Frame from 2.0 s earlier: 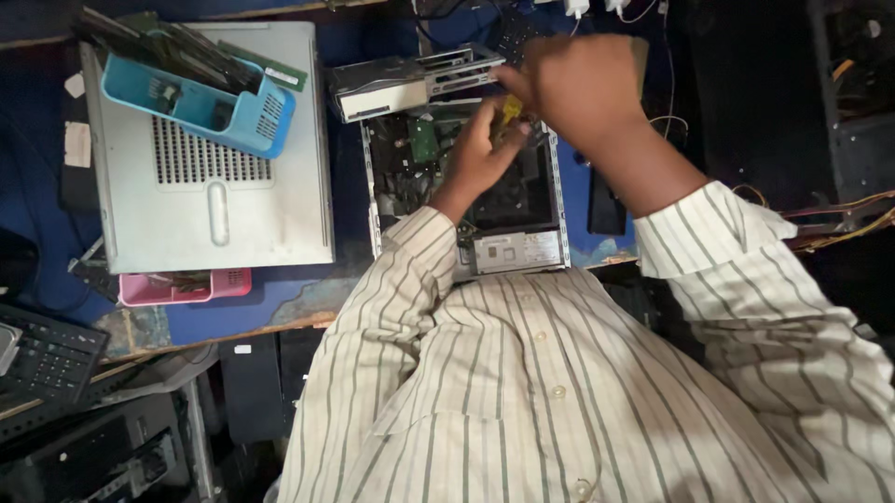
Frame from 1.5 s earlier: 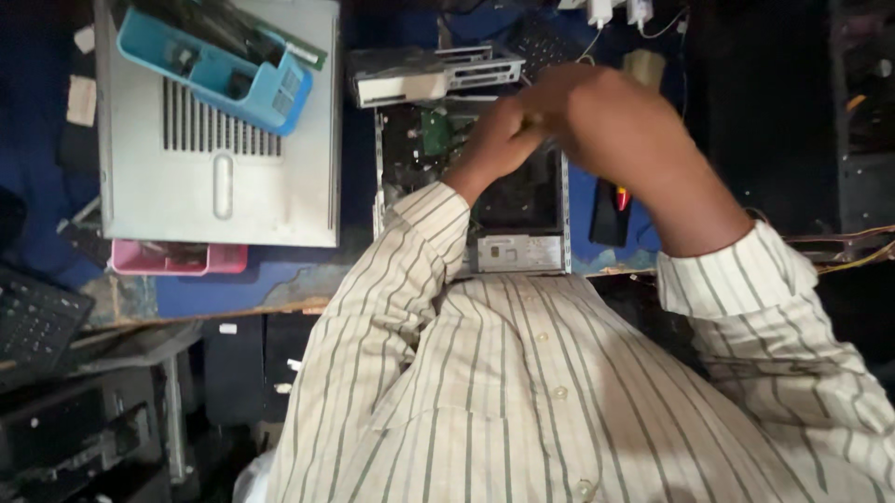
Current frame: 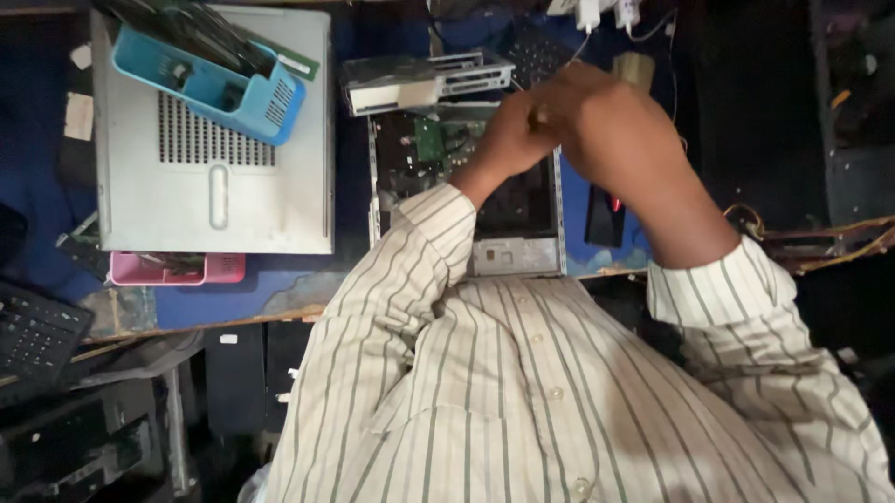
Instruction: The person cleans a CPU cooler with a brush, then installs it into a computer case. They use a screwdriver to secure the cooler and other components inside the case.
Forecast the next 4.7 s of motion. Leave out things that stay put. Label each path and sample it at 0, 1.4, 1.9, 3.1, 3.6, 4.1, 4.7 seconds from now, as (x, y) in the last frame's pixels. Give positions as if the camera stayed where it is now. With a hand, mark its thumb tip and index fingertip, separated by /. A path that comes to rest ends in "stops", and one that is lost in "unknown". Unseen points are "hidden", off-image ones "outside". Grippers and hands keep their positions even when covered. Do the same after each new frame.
yellow-handled screwdriver: (540, 119) (526, 121) (518, 102) hidden hidden (503, 122) hidden
left hand: (562, 129)/(560, 107) (550, 126)/(548, 109) (546, 119)/(539, 107) (533, 92)/(525, 82) (518, 26)/outside (489, 69)/(496, 76) (586, 74)/(573, 70)
right hand: (551, 123)/(542, 106) (543, 130)/(532, 112) (494, 115)/(542, 107) (552, 41)/(521, 25) (539, 74)/(516, 32) (496, 136)/(502, 107) (512, 130)/(518, 108)

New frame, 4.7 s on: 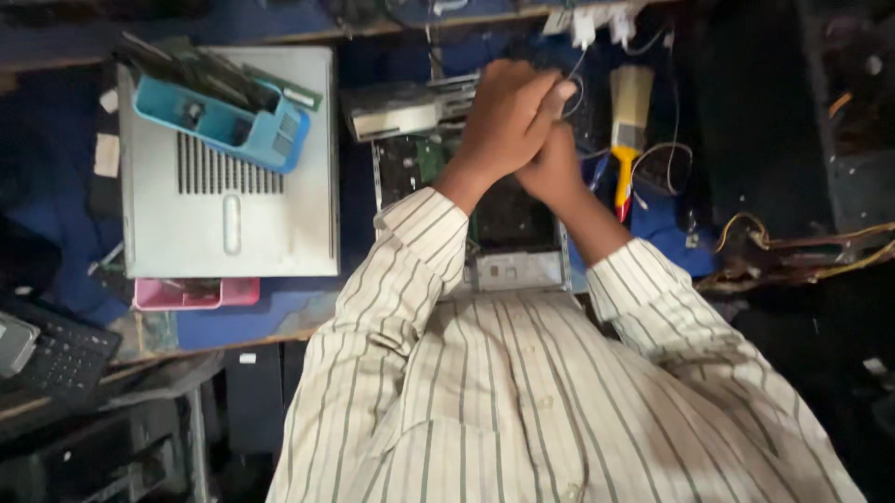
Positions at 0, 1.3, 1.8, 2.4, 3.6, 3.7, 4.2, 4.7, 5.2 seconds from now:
yellow-handled screwdriver: hidden hidden (501, 159) hidden hidden hidden (557, 130) (554, 123) (501, 111)
left hand: (569, 86)/(558, 83) (587, 73)/(554, 53) (568, 79)/(555, 67) (580, 60)/(552, 59) (614, 70)/(580, 61) (607, 79)/(578, 67) (612, 71)/(593, 68) (605, 69)/(594, 61) (523, 114)/(513, 93)
right hand: (507, 142)/(512, 121) (507, 135)/(511, 110) (510, 145)/(502, 112) (510, 141)/(507, 108) (510, 139)/(518, 107) (510, 137)/(516, 102) (528, 139)/(526, 122) (526, 138)/(517, 115) (518, 140)/(524, 119)

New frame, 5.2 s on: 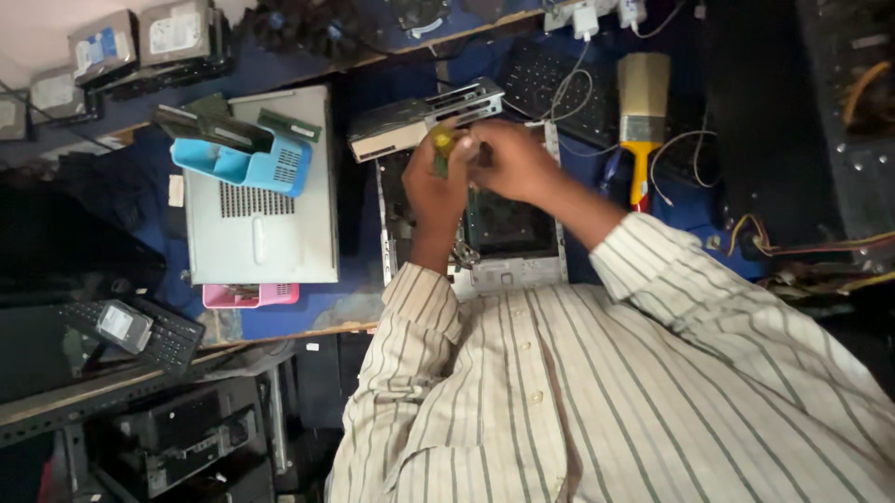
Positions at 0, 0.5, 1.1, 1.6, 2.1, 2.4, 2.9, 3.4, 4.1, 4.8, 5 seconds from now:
yellow-handled screwdriver: (443, 142) (462, 140) (465, 147) (465, 143) (471, 165) (478, 150) (479, 153) (475, 160) (484, 165) (468, 164) (468, 156)
left hand: (465, 144)/(453, 122) (482, 163)/(473, 154) (486, 165)/(479, 153) (484, 162)/(478, 150) (489, 168)/(485, 157) (490, 169)/(482, 159) (491, 170)/(480, 166) (492, 172)/(479, 157) (491, 186)/(487, 177) (481, 175)/(475, 155) (491, 180)/(474, 160)
right hand: (469, 167)/(470, 147) (448, 160)/(465, 135) (440, 166)/(472, 135) (451, 164)/(467, 141) (464, 173)/(459, 155) (446, 163)/(485, 139) (456, 175)/(491, 151) (447, 180)/(487, 153) (453, 186)/(483, 159) (471, 176)/(446, 149) (455, 173)/(476, 144)

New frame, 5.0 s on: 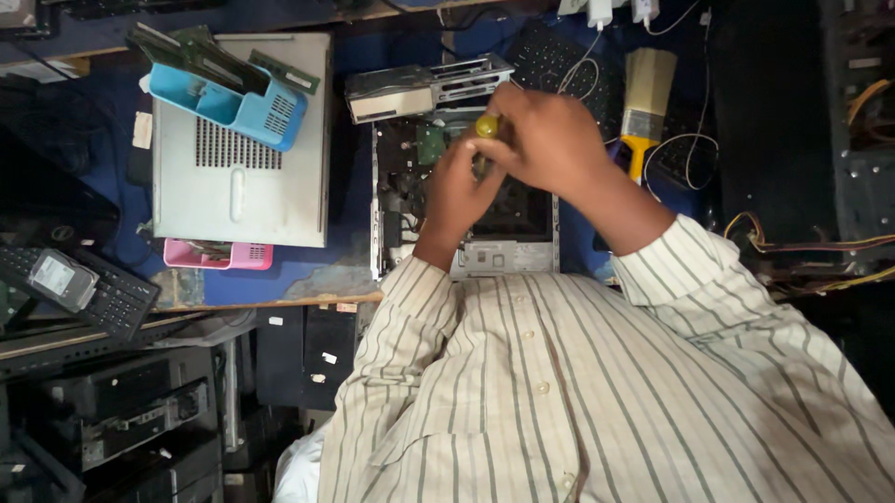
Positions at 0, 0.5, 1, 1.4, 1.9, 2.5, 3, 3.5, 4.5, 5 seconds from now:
yellow-handled screwdriver: (487, 130) (485, 143) (445, 187) (376, 216) (369, 205) (370, 201) (404, 140) (435, 115) (505, 118) (506, 116)
left hand: (503, 159)/(490, 135) (489, 157)/(477, 131) (437, 195)/(436, 180) (388, 221)/(388, 212) (379, 212)/(379, 202) (384, 210)/(385, 201) (415, 161)/(412, 147) (442, 129)/(443, 114) (510, 141)/(529, 114) (504, 135)/(528, 102)
right hand: (474, 145)/(500, 117) (474, 163)/(464, 130) (469, 195)/(465, 149) (514, 206)/(493, 158) (516, 204)/(496, 162) (518, 200)/(498, 162) (517, 196)/(496, 164) (509, 204)/(490, 179) (482, 98)/(480, 61) (513, 112)/(509, 89)

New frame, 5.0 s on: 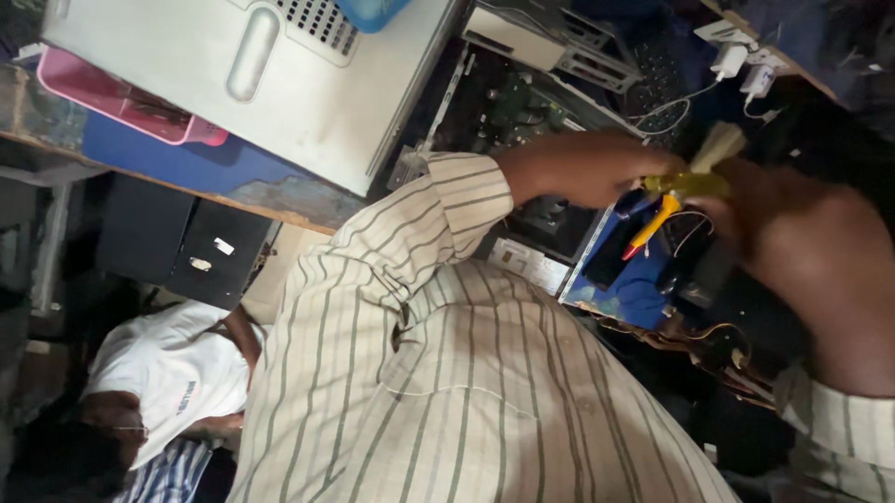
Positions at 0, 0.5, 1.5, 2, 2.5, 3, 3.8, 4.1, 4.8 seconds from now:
yellow-handled screwdriver: (674, 184) (693, 183) (670, 211) (663, 241) (660, 240) (651, 254) (643, 241) (656, 225) (647, 245)
left hand: (633, 186)/(688, 175) (679, 222)/(678, 208) (645, 213)/(664, 189) (632, 250)/(637, 240) (630, 248)/(634, 241) (620, 259)/(637, 242) (639, 266)/(658, 231) (643, 235)/(646, 212) (642, 267)/(663, 243)
right hand: (718, 207)/(729, 179) (667, 184)/(716, 200) (674, 223)/(704, 209) (674, 248)/(703, 238) (668, 245)/(695, 237) (637, 257)/(685, 257) (642, 242)/(681, 243) (657, 253)/(683, 232) (651, 253)/(683, 240)

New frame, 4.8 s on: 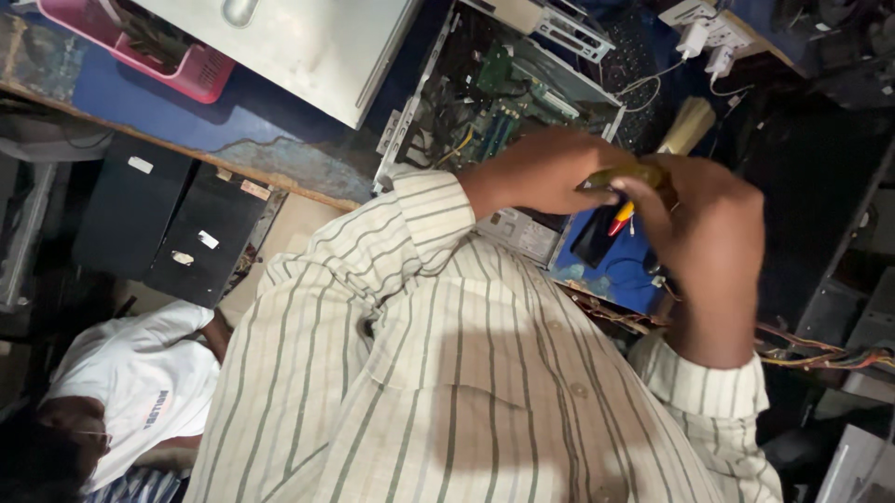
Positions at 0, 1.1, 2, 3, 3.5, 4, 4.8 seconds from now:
yellow-handled screwdriver: (615, 179) (614, 187) (621, 182) (605, 182) (595, 164) stops
paintbrush with yellow and red handle: (657, 166) (657, 166) (657, 166) (657, 166) (657, 166) (658, 177) (648, 184)
left hand: (612, 207)/(631, 183) (614, 202)/(632, 177) (595, 199)/(621, 168) (618, 195)/(617, 177) (611, 180)/(611, 162) stops
right hand: (618, 176)/(647, 163) (603, 176)/(647, 179) (608, 185)/(636, 167) (580, 222)/(634, 217) (573, 226)/(623, 216) (577, 219)/(620, 212) (610, 240)/(616, 247)

